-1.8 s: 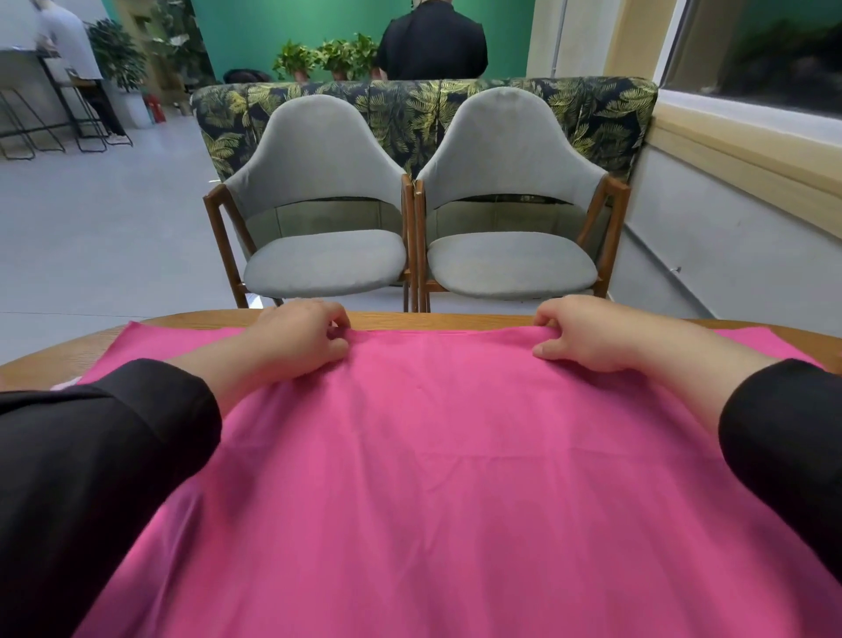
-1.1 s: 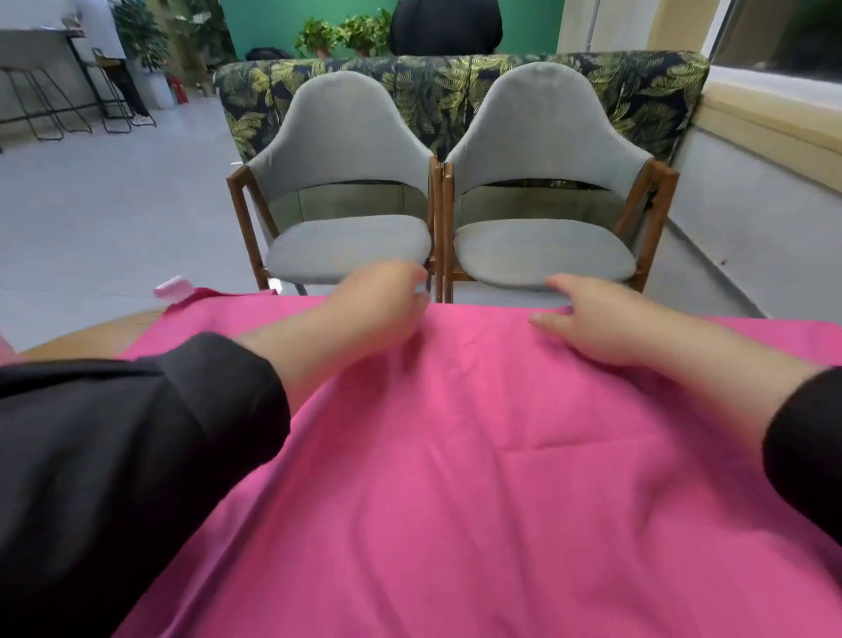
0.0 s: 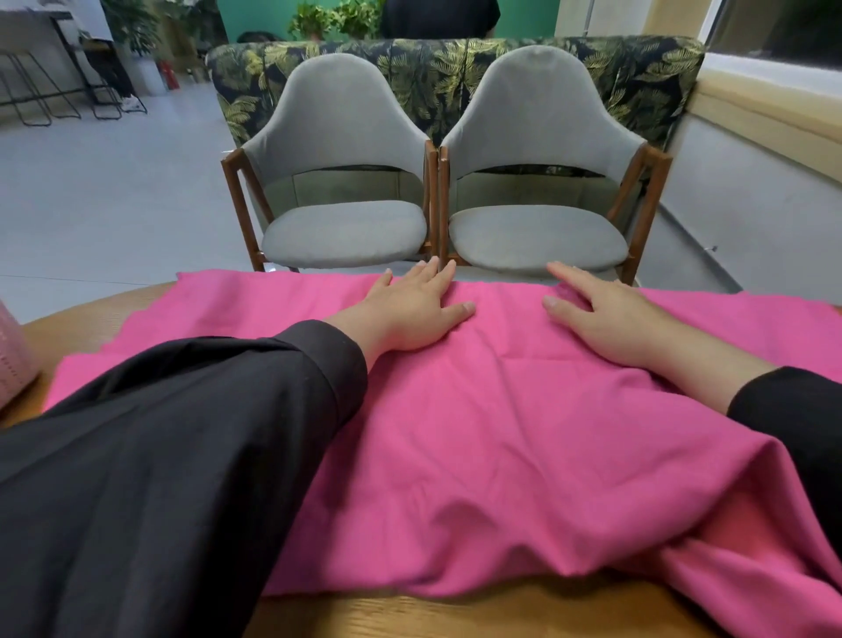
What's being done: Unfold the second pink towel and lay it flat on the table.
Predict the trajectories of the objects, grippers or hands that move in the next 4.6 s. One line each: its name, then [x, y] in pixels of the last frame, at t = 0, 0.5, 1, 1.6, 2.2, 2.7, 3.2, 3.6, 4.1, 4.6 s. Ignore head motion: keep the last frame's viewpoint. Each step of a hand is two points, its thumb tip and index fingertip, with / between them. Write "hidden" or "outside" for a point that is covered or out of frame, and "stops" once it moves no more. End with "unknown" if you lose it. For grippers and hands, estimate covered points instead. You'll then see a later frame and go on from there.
pink towel: [500, 408] [509, 386] [439, 437] [393, 490] [395, 494] [341, 539] [361, 519] [353, 532] [382, 543] [326, 596]
left hand: [469, 302]/[450, 260] [371, 499]/[369, 450] outside outside outside outside outside outside outside outside
right hand: [546, 298]/[546, 263] [334, 475]/[316, 465] [288, 570]/[279, 570] [249, 535]/[259, 554] [159, 626]/[233, 557] [198, 541]/[219, 537] [163, 610]/[183, 577] [209, 569]/[209, 574] outside outside

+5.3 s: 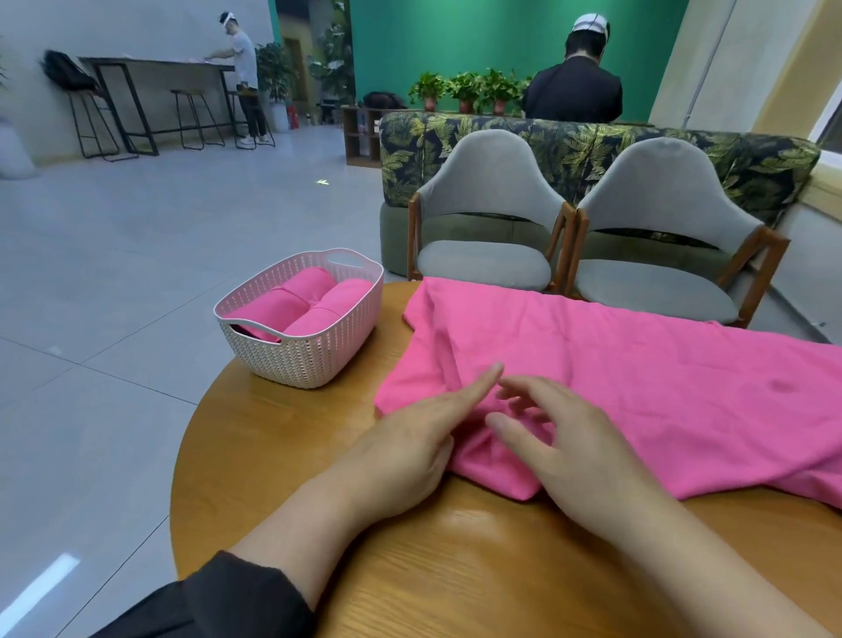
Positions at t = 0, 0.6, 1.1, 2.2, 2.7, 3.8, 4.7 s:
pink towel: [664, 388] [653, 385] [652, 390] [665, 396] [684, 397] [798, 412] outside
left hand: [435, 436]/[498, 359] [414, 383]/[408, 362] [432, 411]/[424, 418] [354, 415]/[386, 407] [430, 414]/[420, 414] outside outside
right hand: [490, 419]/[487, 383] [492, 404]/[479, 405] [461, 390]/[454, 388] [538, 491]/[515, 470] [576, 471]/[579, 474] outside outside

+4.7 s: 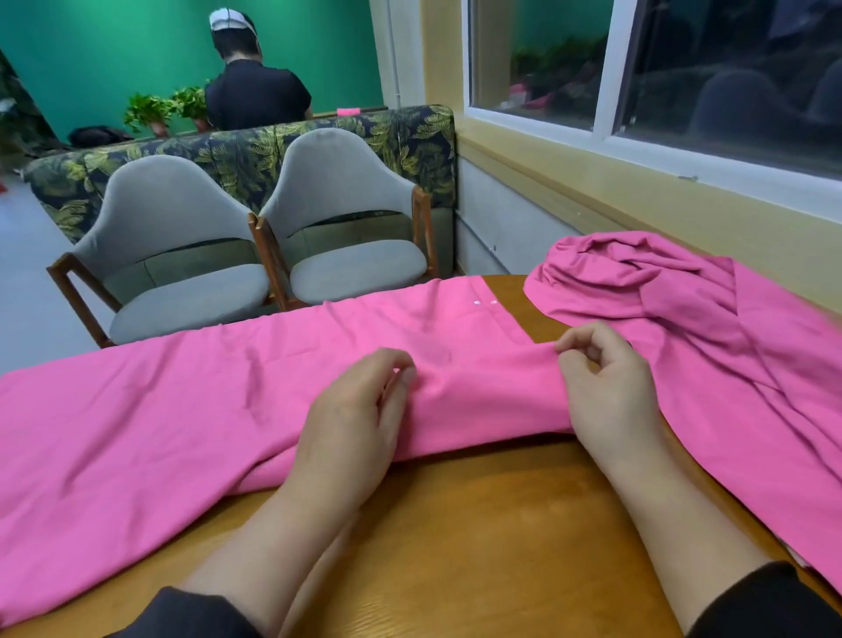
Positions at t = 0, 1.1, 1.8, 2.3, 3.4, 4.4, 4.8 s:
pink towel: [283, 388] [275, 401] [246, 403] [182, 438] [183, 445] [176, 453] [220, 439]
left hand: [407, 379]/[412, 378] [381, 500]/[373, 488] [163, 523]/[182, 512] [68, 542]/[88, 535] [56, 604]/[72, 562] [209, 580]/[241, 537] [365, 533]/[365, 505]
right hand: [566, 356]/[554, 354] [521, 404]/[525, 387] [295, 489]/[304, 484] [279, 532]/[296, 532] [259, 552]/[275, 546] [260, 580]/[281, 575] [504, 432]/[495, 426]

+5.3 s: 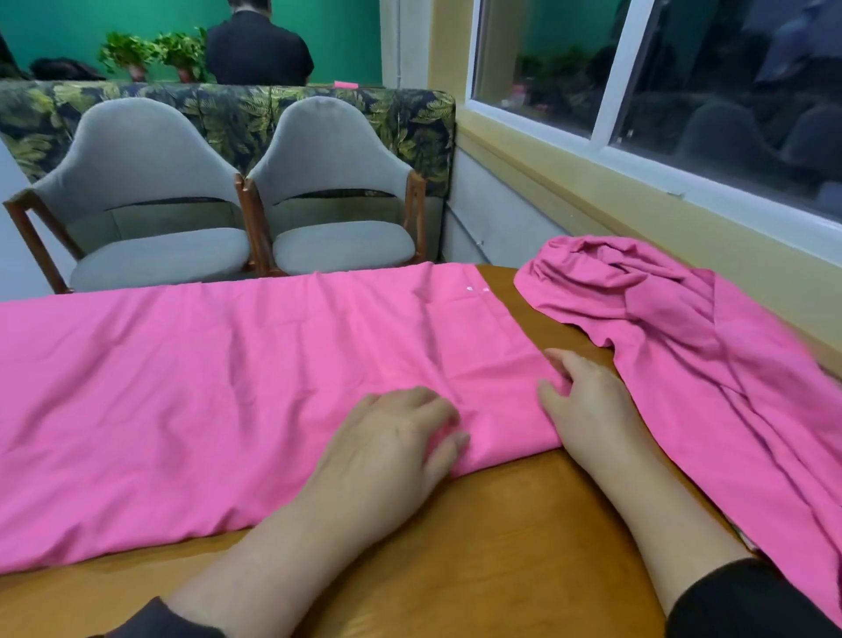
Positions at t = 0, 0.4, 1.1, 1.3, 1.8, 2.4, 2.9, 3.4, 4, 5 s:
pink towel: [250, 381] [264, 381] [292, 372] [301, 380] [289, 371] [240, 371] [246, 375] [246, 378] [246, 382] [257, 383]
left hand: [463, 435]/[453, 431] [506, 373]/[521, 327] [543, 358]/[533, 332] [483, 433]/[468, 414] [470, 365]/[438, 402] [466, 339]/[462, 372] [461, 353]/[460, 379] [451, 334]/[454, 358] [484, 427]/[480, 400] [483, 402]/[472, 414]
right hand: [542, 385]/[544, 356] [560, 372]/[535, 350] [565, 356]/[561, 367] [592, 351]/[582, 364] [584, 345]/[587, 355] [475, 372]/[492, 377] [461, 382]/[470, 396] [487, 386]/[495, 401] [541, 384]/[544, 382] [567, 361]/[566, 375]

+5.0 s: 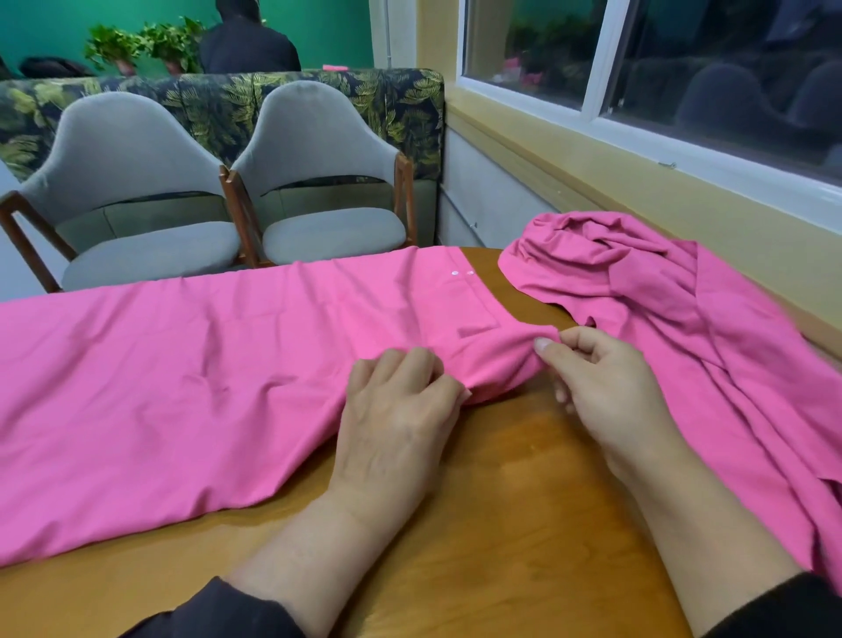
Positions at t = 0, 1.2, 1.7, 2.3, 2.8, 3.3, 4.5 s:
pink towel: [217, 375] [207, 384] [202, 387] [190, 391] [183, 384] [167, 393] [139, 409]
left hand: [450, 386]/[438, 398] [420, 429]/[409, 426] [421, 448]/[410, 453] [328, 404]/[331, 402] [302, 448]/[310, 424] [321, 455]/[314, 453] [268, 492]/[260, 485]
right hand: [537, 341]/[536, 355] [572, 380]/[583, 405] [539, 402]/[554, 377] [397, 443]/[406, 446] [403, 429]/[414, 440] [388, 472]/[394, 472] [363, 486]/[376, 492]

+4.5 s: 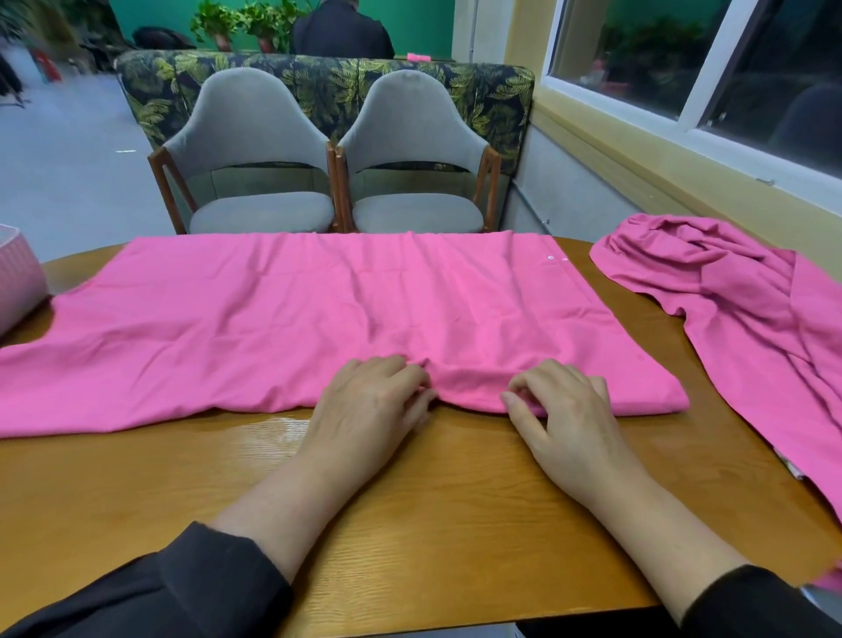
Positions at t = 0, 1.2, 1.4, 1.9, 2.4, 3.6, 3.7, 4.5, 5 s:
pink towel: [349, 316] [336, 315] [335, 308] [338, 312] [330, 316] [230, 312] [219, 314] [142, 322] [197, 314]
left hand: [433, 391]/[421, 388] [352, 392]/[350, 392] [311, 366]/[321, 358] [328, 405]/[328, 371] [274, 429]/[277, 388] outside outside outside outside
right hand: [508, 396]/[512, 405] [426, 418]/[440, 395] [425, 411]/[438, 409] [426, 396]/[435, 398] [351, 421]/[333, 374] [42, 450]/[81, 401] [51, 443]/[83, 419] outside/[18, 389] [127, 376]/[138, 358]

